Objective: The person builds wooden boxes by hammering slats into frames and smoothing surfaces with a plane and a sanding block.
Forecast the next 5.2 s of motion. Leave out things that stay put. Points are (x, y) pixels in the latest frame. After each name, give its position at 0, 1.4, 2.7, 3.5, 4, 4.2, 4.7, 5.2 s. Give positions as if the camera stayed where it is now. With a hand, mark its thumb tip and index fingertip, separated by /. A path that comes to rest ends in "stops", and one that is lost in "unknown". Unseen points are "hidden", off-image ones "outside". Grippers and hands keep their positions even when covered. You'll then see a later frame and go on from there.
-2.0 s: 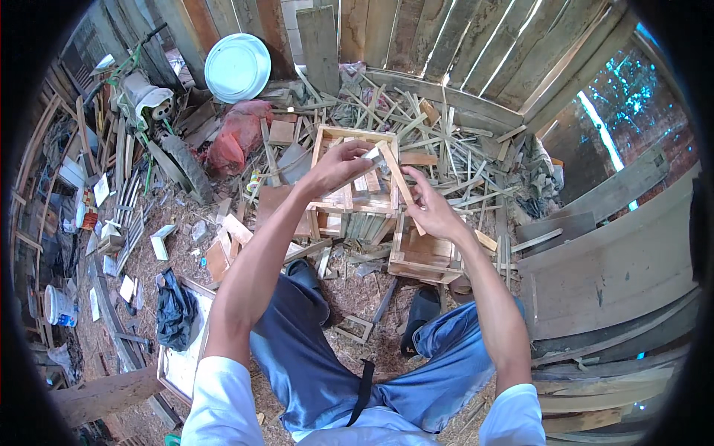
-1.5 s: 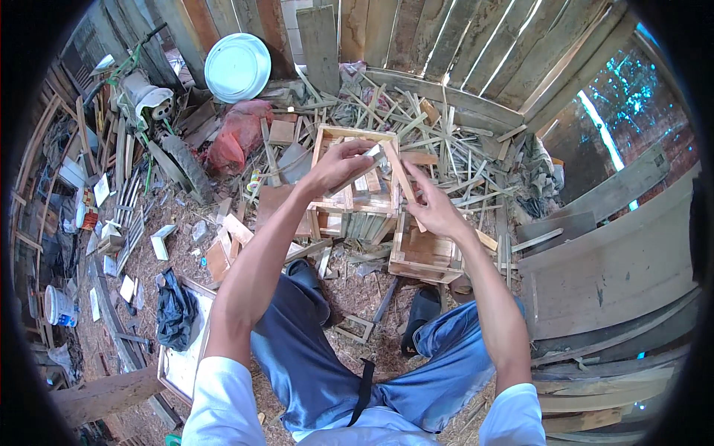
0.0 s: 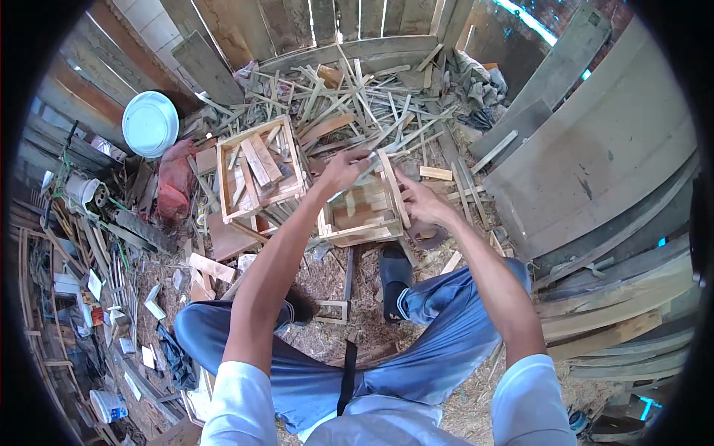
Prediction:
light wooden slat: (394, 188) (382, 185) (381, 174) (383, 184) (381, 184) (382, 185) stops
metal try square: (364, 167) (354, 155) (356, 153) (347, 165) (347, 164) (350, 163) (352, 163) (355, 161)
right hand: (404, 201)/(394, 164) (388, 201)/(384, 159) (386, 198)/(391, 164) (386, 184)/(393, 161) (375, 168)/(378, 141) (376, 167)/(377, 140) (380, 167)/(382, 142) (379, 163)/(377, 145)

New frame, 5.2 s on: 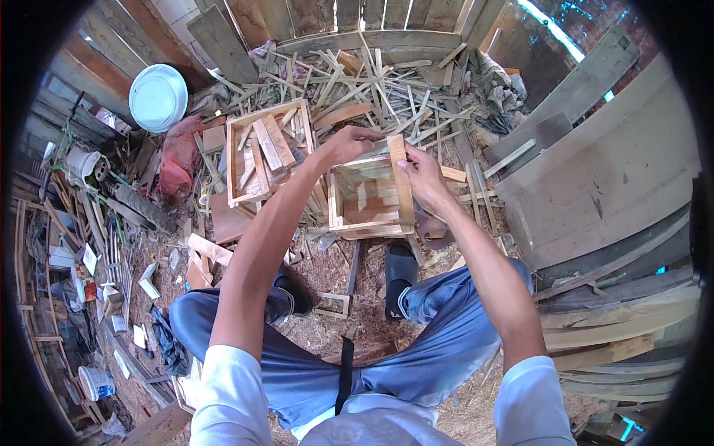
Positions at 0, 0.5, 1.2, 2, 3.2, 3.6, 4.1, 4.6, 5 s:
light wooden slat: (402, 180) (398, 182) (395, 182) (354, 169) (329, 181) (327, 181) (327, 182) (329, 185) (333, 188)
metal try square: (370, 154) (367, 156) (364, 155) (320, 144) (291, 165) stops
left hand: (373, 145)/(381, 134) (375, 146)/(384, 134) (371, 146)/(380, 135) (340, 158)/(328, 129) (312, 183)/(303, 145) stops
right hand: (395, 158)/(395, 139) (394, 161)/(394, 142) (390, 162)/(391, 139) (354, 164)/(348, 127) (331, 180)/(320, 135) (332, 183)/(317, 139) (332, 183)/(315, 141) (335, 183)/(318, 143) (334, 184)/(321, 146)

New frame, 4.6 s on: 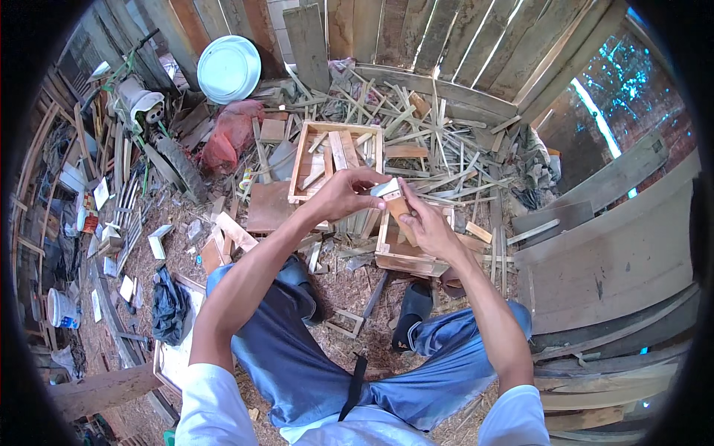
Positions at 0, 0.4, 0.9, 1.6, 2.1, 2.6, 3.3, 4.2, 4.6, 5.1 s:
light wooden slat: (402, 215) (403, 218) (403, 220) (397, 214) (396, 231) (423, 229) (414, 287) (400, 300) (399, 292) (399, 247)
metal try square: (383, 190) (382, 190) (380, 191) (380, 193) (376, 196) (382, 189) (352, 283) (340, 276) stops
long dark sanding block with blue edge: (376, 293) (376, 293) (376, 293) (376, 293) (376, 293) (376, 293) (376, 293) (378, 294) (378, 279) (383, 259)
left hand: (386, 203)/(390, 178) (388, 208)/(390, 177) (386, 202)/(391, 176) (386, 208)/(388, 179) (387, 208)/(389, 169) (370, 201)/(370, 185) (366, 271)/(352, 262) (382, 305)/(378, 309) (372, 279)/(364, 286) (381, 207)/(364, 208)
right hand: (406, 215)/(404, 176) (405, 215)/(405, 179) (403, 214)/(404, 180) (398, 219)/(401, 180) (392, 215)/(404, 184) (424, 199)/(421, 189) (401, 266)/(411, 256) (391, 283)/(400, 288) (380, 273)/(387, 263) (385, 239)/(386, 227)

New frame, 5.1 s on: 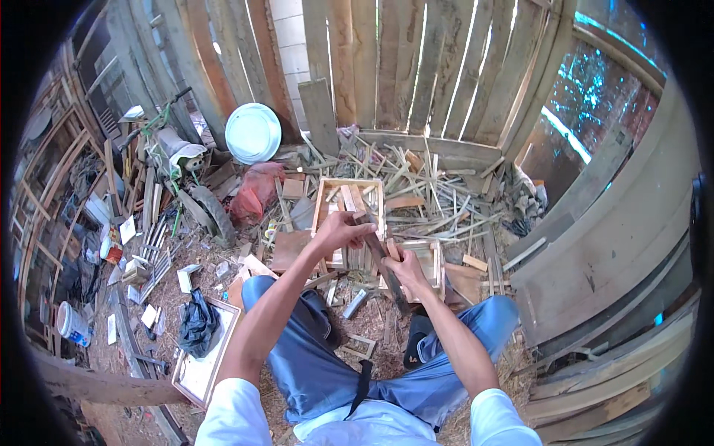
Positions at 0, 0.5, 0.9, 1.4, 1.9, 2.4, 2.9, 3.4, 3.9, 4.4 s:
light wooden slat: (398, 265) (399, 243) (409, 203) (406, 196) (428, 198) (439, 229) (476, 261) (472, 264) (468, 268) (463, 268)
long dark sanding block with blue edge: (383, 263) (378, 239) (368, 203) (375, 197) (374, 246) (369, 229) (412, 258) (416, 261) (414, 260) (409, 261)
left hand: (378, 225)/(367, 231) (378, 213)/(376, 210) (375, 207)/(375, 193) (384, 205)/(385, 187) (384, 242)/(385, 238) (377, 239)/(375, 226) (384, 275)/(385, 259) (385, 270)/(377, 267) (384, 263)/(384, 265) (375, 257)/(377, 265)
right hand: (386, 259)/(387, 251) (382, 242)/(388, 235) (384, 199)/(388, 191) (390, 194)/(396, 188) (412, 194)/(415, 195) (419, 212)/(424, 210) (454, 242)/(456, 241) (465, 255)/(464, 246) (450, 262)/(449, 251) (449, 264)/(448, 257)

